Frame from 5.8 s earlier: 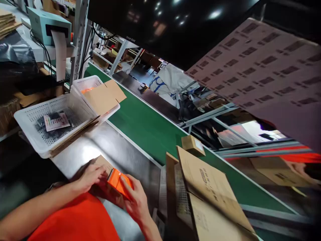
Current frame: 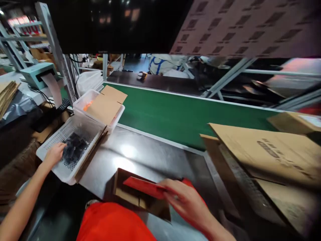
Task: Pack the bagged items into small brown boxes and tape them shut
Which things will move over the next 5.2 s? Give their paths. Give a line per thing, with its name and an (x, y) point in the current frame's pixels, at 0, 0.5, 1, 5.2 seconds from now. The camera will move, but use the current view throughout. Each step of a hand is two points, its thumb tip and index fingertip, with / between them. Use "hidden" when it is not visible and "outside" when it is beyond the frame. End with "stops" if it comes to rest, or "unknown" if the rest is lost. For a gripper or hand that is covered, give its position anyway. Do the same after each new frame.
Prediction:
small brown cardboard box: (139, 197) (133, 185) (130, 188) hidden
left hand: (62, 148)/(67, 145) (79, 158)/(82, 140) unknown
right hand: (162, 185)/(156, 189) (154, 183)/(146, 180) (152, 180)/(146, 177) unknown

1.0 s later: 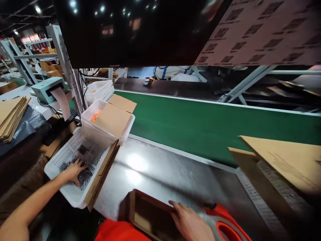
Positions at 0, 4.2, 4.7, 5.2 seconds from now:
small brown cardboard box: (150, 217) hidden hidden (162, 220)
flattened brown box with flaps: (115, 115) hidden (110, 115) (136, 113)

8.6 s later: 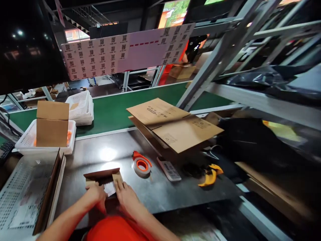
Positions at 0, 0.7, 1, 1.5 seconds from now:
orange tape dispenser: (142, 165) (142, 165) (138, 165) (136, 170)
left hand: (111, 217)/(108, 199) (105, 187)/(100, 172) (94, 200)/(97, 188) (97, 193)/(102, 183)
right hand: (120, 209)/(113, 183) (120, 182)/(121, 171) (138, 166)/(142, 161) (138, 170)/(134, 159)

